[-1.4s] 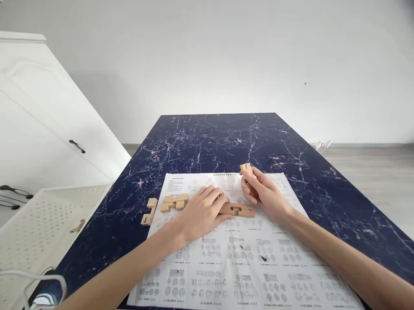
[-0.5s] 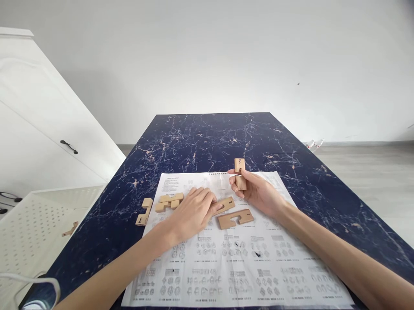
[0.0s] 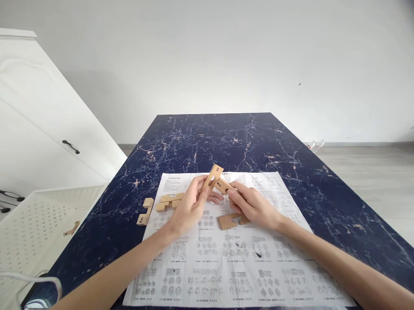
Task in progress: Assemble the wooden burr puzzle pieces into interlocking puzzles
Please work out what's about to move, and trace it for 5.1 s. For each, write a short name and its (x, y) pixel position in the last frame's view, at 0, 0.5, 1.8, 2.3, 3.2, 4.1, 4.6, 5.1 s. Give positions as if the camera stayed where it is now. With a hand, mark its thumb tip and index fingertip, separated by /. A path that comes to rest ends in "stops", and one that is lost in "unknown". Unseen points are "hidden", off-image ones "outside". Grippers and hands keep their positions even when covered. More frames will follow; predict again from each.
flat slotted wooden piece marked 1: (226, 188) (224, 190) (226, 187) (218, 184) (220, 181) (211, 173) (218, 178) (223, 184)
flat slotted wooden piece marked 2: (212, 179) (215, 183) (217, 181) (221, 186) (224, 186) (211, 178) (214, 183) (217, 187)
flat wooden piece with open notch: (234, 220) (234, 220) (234, 220) (234, 220) (234, 220) (234, 220) (235, 219) (244, 178)
left hand: (214, 186)/(215, 179) (215, 195)/(218, 176) (213, 196)/(220, 172) (217, 198)/(226, 181) (217, 195)/(219, 189) (213, 183)/(223, 187) (213, 187)/(211, 200) (215, 193)/(214, 199)
right hand: (228, 190)/(234, 202) (227, 190)/(234, 205) (227, 191)/(226, 204) (226, 190)/(232, 206) (224, 195)/(220, 202) (221, 211)/(222, 207) (226, 229)/(236, 219) (244, 178)/(237, 181)

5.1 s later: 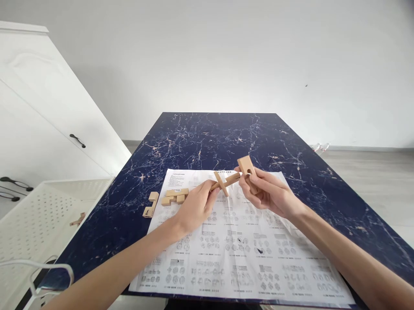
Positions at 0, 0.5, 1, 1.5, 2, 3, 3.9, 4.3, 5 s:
flat slotted wooden piece marked 1: (226, 181) (219, 186) (231, 187) (229, 183) (224, 184) (271, 161) (274, 165) stops
flat slotted wooden piece marked 2: (221, 183) (221, 184) (223, 183) (226, 181) (224, 182) (269, 158) (272, 164) stops
flat wooden piece with open notch: (249, 174) (232, 182) (227, 184) (223, 184) (221, 186) (270, 164) (274, 167) stops
notched wooden block marked 3: (151, 205) (151, 205) (151, 205) (151, 205) (151, 205) (151, 205) (151, 205) (151, 205) (174, 182)
left hand: (219, 188)/(218, 195) (218, 191)/(219, 196) (220, 195)/(220, 202) (218, 193)/(217, 200) (224, 195)/(218, 205) (221, 200)/(218, 208) (208, 204)/(206, 192) (157, 218)/(156, 186) (192, 192)/(180, 182)
right hand: (249, 175)/(241, 178) (234, 197)/(220, 175) (232, 196)/(228, 169) (227, 191)/(234, 170) (231, 187)/(228, 173) (279, 159)/(275, 159) (239, 193)/(232, 195) stops

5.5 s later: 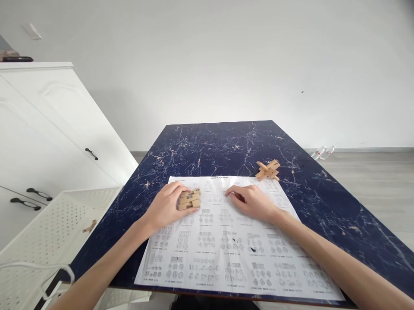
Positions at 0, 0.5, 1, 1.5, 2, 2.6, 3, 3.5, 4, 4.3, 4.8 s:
notched wooden block marked 3: (189, 192) (214, 187) (201, 182) (208, 178) (215, 188) (201, 181) (205, 179) (214, 188) (213, 192) stops
notched pale wooden block: (189, 205) (220, 200) (224, 200) (229, 178) (222, 190) (215, 194) (221, 185) (217, 191) stops
notched wooden block marked 2: (190, 199) (217, 194) (214, 192) (214, 192) (214, 192) (214, 192) (214, 192) hidden hidden hidden hidden
left hand: (198, 209)/(190, 194) (225, 213)/(216, 193) (204, 191)/(201, 189) (211, 185)/(212, 181) (220, 197)/(218, 188) (201, 177)/(209, 187) (211, 183)/(216, 185) (222, 200)/(221, 181) (222, 205)/(222, 187) (223, 205)/(222, 187) (226, 210)/(223, 187)
right hand: (233, 195)/(227, 198) (232, 195)/(225, 193) (228, 201)/(229, 199) (232, 180)/(227, 187) (224, 197)/(219, 198) (222, 195)/(217, 193) (227, 186)/(224, 181) (223, 194)/(223, 190) (224, 195)/(223, 194) (224, 194)/(224, 193) (223, 191)/(224, 198)

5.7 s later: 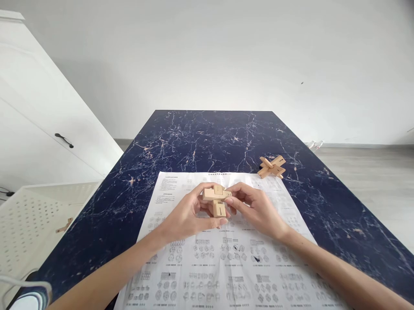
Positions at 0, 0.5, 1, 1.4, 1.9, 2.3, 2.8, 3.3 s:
notched wooden block marked 3: (219, 201) (220, 201) (202, 179) (210, 187) (216, 197) (221, 204) (219, 203) (230, 174)
notched pale wooden block: (217, 195) (217, 195) (198, 176) (208, 180) (214, 190) (217, 200) (212, 201) (232, 175)
notched wooden block marked 2: hidden hidden (217, 198) (228, 188) (227, 197) (224, 208) (222, 202) (232, 181)
left hand: (229, 223)/(224, 191) (228, 223)/(223, 188) (215, 189)/(204, 172) (221, 201)/(210, 173) (221, 209)/(219, 182) (225, 217)/(226, 190) (230, 227)/(226, 190) (220, 198)/(214, 174)
right hand: (225, 198)/(225, 200) (225, 198)/(225, 200) (216, 212)/(215, 187) (227, 195)/(222, 186) (230, 199)/(222, 186) (226, 213)/(220, 191) (227, 199)/(227, 212) (235, 183)/(232, 190)

